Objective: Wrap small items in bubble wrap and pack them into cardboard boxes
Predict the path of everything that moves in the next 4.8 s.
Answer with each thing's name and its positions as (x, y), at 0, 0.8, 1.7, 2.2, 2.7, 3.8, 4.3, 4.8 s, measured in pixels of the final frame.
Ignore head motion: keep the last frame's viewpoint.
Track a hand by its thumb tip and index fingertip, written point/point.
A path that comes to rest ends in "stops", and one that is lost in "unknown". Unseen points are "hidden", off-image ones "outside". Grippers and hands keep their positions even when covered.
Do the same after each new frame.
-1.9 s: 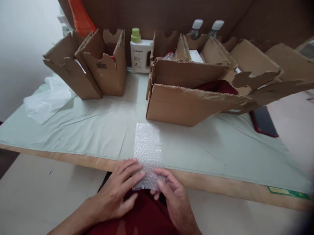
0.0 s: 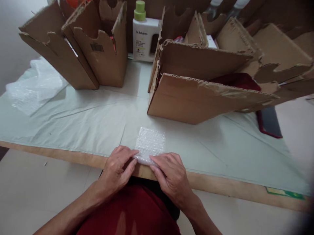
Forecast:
bubble wrap sheet: (149, 146) (148, 150) (160, 173) (180, 134) (207, 79) (137, 75) stops
cardboard box with maroon and white pouch: (202, 86) (202, 86) (202, 86) (202, 86) (202, 86) (205, 97) (227, 111) (123, 112)
left hand: (133, 158)/(140, 152) (139, 148)/(141, 142) (158, 175)/(159, 178) (157, 141)/(160, 141) (157, 144)/(163, 144) (172, 116)/(164, 110) (162, 134)/(148, 106) unknown
right hand: (154, 161)/(148, 157) (155, 159)/(151, 153) (167, 176)/(157, 167) unknown

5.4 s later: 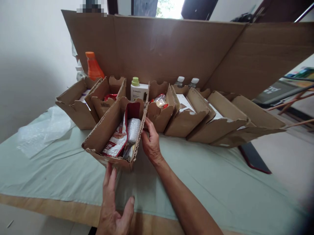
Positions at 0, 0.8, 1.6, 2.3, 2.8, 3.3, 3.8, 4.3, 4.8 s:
cardboard box with maroon and white pouch: (119, 135) (119, 135) (121, 133) (140, 131) (134, 113) (135, 108) stops
cardboard box with red packets: (108, 98) (108, 98) (108, 98) (108, 98) (108, 98) (108, 98) (108, 98) (106, 98) (107, 137)
left hand: (127, 193)/(113, 170) (116, 189)/(109, 169) (122, 187)/(122, 167) (126, 156)/(122, 142) (125, 132)/(122, 130) (137, 139)/(134, 127) (133, 138)/(135, 135) (130, 135)/(133, 134) (76, 176)/(75, 165)
right hand: (142, 130)/(141, 117) (135, 117)/(140, 111) (149, 119)/(141, 119) unknown

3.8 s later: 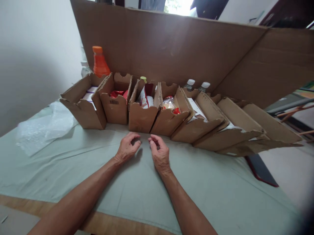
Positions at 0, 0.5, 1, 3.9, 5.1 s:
cardboard box with red packets: (116, 99) (112, 98) (114, 143) (179, 142) (179, 142)
bubble wrap sheet: hidden hidden (17, 139) (73, 206) (176, 214)
left hand: (139, 141)/(141, 138) (135, 138)/(139, 137) (80, 181)/(78, 169) (92, 176)/(95, 179) (148, 189)/(153, 172)
right hand: (153, 140)/(151, 134) (118, 100)/(117, 93) (135, 157)/(132, 160) unknown

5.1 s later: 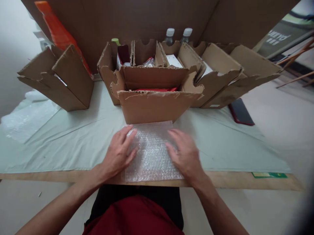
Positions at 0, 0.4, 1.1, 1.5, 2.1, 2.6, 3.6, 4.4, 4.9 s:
bubble wrap sheet: (151, 151) (151, 153) (149, 153) (147, 155) (146, 165) (146, 154) (146, 153) (113, 145) (114, 141)
left hand: (135, 145)/(137, 130) (142, 155)/(142, 137) (130, 184)/(135, 159) (130, 184)/(139, 166) (125, 176)/(133, 167) (122, 160)/(124, 158) (124, 145)/(121, 145) (107, 142)/(111, 129) (105, 160)/(110, 152)
right hand: (166, 142)/(165, 132) (166, 147)/(165, 134) (175, 184)/(175, 161) (177, 183)/(168, 176) (176, 196)/(173, 179) (170, 159)/(168, 153) (163, 148)/(166, 148) (122, 161)/(120, 155) (127, 161)/(126, 147)

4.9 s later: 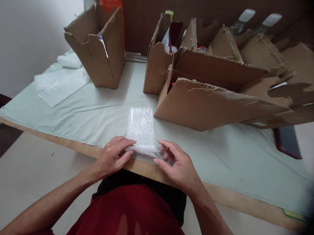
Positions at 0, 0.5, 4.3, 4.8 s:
cardboard box with red packets: (215, 93) (215, 93) (217, 103) hidden
bubble wrap sheet: (142, 133) (141, 128) (163, 100) (163, 100)
left hand: (130, 148)/(137, 143) (132, 138)/(134, 129) (168, 113)/(160, 105) unknown
right hand: (154, 157)/(153, 142) (147, 148)/(142, 140) (264, 135)/(237, 124) unknown

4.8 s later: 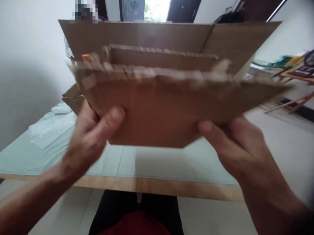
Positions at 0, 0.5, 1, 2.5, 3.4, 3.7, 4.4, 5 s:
cardboard box with red packets: (159, 98) (166, 127) (93, 131) (110, 95) stops
cardboard box with white and purple packs: (73, 99) (73, 99) (73, 99) (73, 99) (74, 112) (108, 144) (143, 117) (150, 118)
bubble wrap sheet: (50, 129) (50, 129) (50, 129) (50, 129) (50, 129) (50, 129) (50, 129) (55, 123)
left hand: (124, 105)/(126, 94) (127, 150)/(122, 123) (96, 155)/(68, 144) (122, 121)/(119, 117) (72, 155)/(62, 149) (73, 158)/(62, 146) (118, 131)/(117, 120) (53, 133)/(56, 135)
right hand: (204, 121)/(195, 115) (197, 149)/(191, 139) (117, 117)/(118, 105) (121, 124)/(118, 122) (86, 122)/(87, 126) (139, 128)/(135, 129) (156, 135)/(156, 128) (157, 141)/(157, 140)

